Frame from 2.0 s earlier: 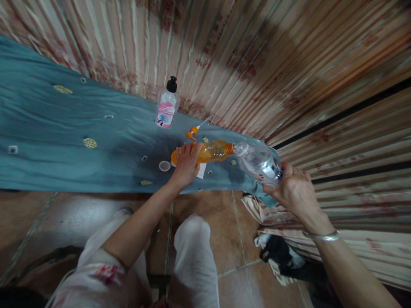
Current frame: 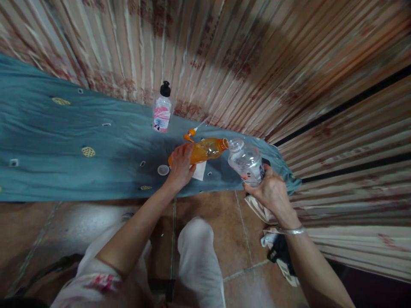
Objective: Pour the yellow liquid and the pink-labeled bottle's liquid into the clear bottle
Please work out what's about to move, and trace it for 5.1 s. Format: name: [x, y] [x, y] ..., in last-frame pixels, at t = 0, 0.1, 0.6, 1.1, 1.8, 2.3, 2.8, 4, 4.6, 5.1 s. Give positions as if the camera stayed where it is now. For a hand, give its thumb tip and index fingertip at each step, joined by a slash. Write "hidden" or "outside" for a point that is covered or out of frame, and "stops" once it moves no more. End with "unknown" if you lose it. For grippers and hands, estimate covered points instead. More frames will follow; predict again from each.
orange translucent bottle: [201, 151] [201, 151] [201, 151] [200, 149] [197, 148] [194, 145] [194, 146] [195, 145] [196, 148] [198, 149]
large clear bottle with orange label: [247, 163] [246, 163] [234, 165] [228, 168] [221, 167] [225, 160] [233, 156] [234, 158] [229, 158] [231, 161]
left hand: [193, 163]/[195, 145] [193, 163]/[195, 145] [192, 163]/[193, 144] [190, 162]/[191, 144] [190, 161]/[188, 141] [190, 158]/[188, 140] [194, 160]/[188, 140] [193, 161]/[189, 140] stops
right hand: [244, 181]/[262, 166] [243, 181]/[260, 166] [227, 182]/[243, 172] [217, 184]/[230, 175] [210, 181]/[220, 173] [211, 175]/[222, 166] [222, 167]/[224, 160] [219, 172]/[228, 163] [216, 176]/[231, 165] [224, 179]/[239, 165]

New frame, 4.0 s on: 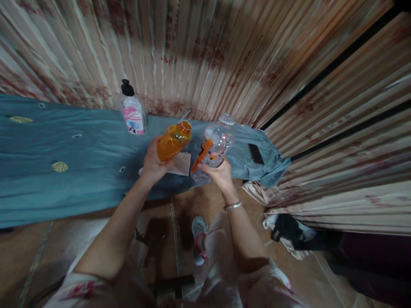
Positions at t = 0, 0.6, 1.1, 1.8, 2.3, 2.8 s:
orange translucent bottle: [171, 143] [174, 145] [176, 146] [178, 146] [170, 144] [161, 141]
large clear bottle with orange label: [213, 149] [209, 150] [212, 153] [217, 151] [212, 137] [208, 145]
right hand: [199, 165]/[209, 155] [198, 169]/[212, 156] [206, 171]/[221, 155] [211, 171]/[224, 155] [200, 154]/[213, 144] [196, 159]/[209, 151]

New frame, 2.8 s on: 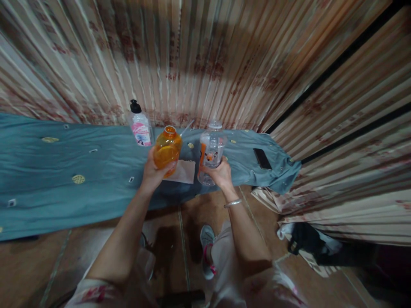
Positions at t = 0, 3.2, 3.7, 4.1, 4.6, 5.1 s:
orange translucent bottle: [167, 151] hidden hidden hidden [177, 152] [173, 151]
large clear bottle with orange label: [211, 152] [118, 156] stops
right hand: [200, 167]/[213, 158] [113, 179]/[125, 160] [113, 175]/[130, 151] [158, 192]/[162, 173] [196, 175]/[194, 172] [189, 173]/[190, 168]

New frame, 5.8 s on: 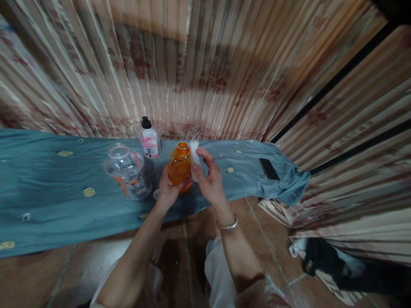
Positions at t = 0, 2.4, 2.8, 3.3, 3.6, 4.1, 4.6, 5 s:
orange translucent bottle: [180, 167] [198, 174] [192, 169] [186, 163] [185, 163] [182, 162] [174, 160] [172, 158]
white paper tissue: [195, 155] [181, 175] [180, 155] [199, 177] [198, 179] [191, 199] [201, 176] [196, 178]
left hand: [190, 178]/[176, 164] [192, 175]/[186, 165] unknown
right hand: [196, 165]/[196, 153] [179, 169]/[184, 167] [190, 157]/[193, 158] [194, 167]/[191, 170] [196, 174]/[188, 176] [195, 190]/[190, 192] [202, 176]/[204, 178] [190, 192]/[188, 182]

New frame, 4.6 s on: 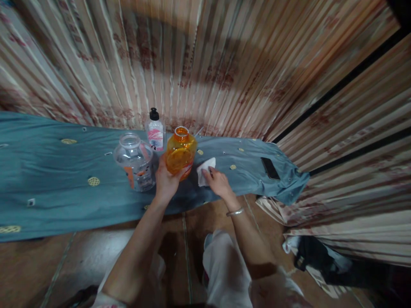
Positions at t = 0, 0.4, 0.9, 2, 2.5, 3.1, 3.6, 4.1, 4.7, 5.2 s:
orange translucent bottle: [180, 153] [179, 151] [179, 153] [191, 163] [192, 163] stops
orange pump cap with tube: hidden hidden hidden [184, 145] [190, 136] [285, 114] [301, 122] [201, 91] [181, 124] [179, 129]
left hand: [187, 167]/[172, 153] [187, 165]/[170, 152] [187, 166]/[172, 153] [195, 172]/[184, 159] stops
right hand: [206, 171]/[207, 173] [193, 187]/[191, 177] [191, 179]/[188, 177] [184, 151]/[182, 147] [195, 139]/[191, 135] [279, 123]/[278, 115] [301, 128]/[293, 122] [211, 125]/[211, 120] [198, 146]/[198, 141] [196, 149]/[198, 144]

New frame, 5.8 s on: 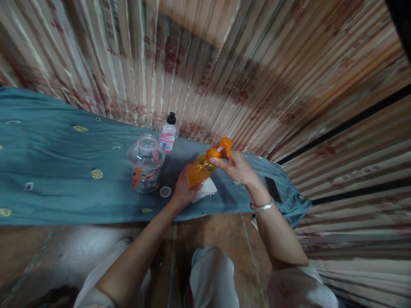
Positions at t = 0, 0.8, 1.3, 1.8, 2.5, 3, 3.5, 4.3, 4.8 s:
orange translucent bottle: [200, 170] [199, 170] [200, 169] [202, 167] [203, 163] stops
left hand: [200, 184]/[193, 166] [200, 184]/[193, 166] [200, 183]/[193, 166] [209, 172]/[195, 149] [210, 162]/[208, 153] stops
right hand: [209, 159]/[211, 159] [205, 158]/[213, 150] [211, 159]/[206, 152] [211, 159]/[208, 156] [204, 155]/[211, 150] [208, 156]/[210, 152] [208, 156]/[208, 150] [205, 154]/[210, 152] [205, 155]/[213, 152]

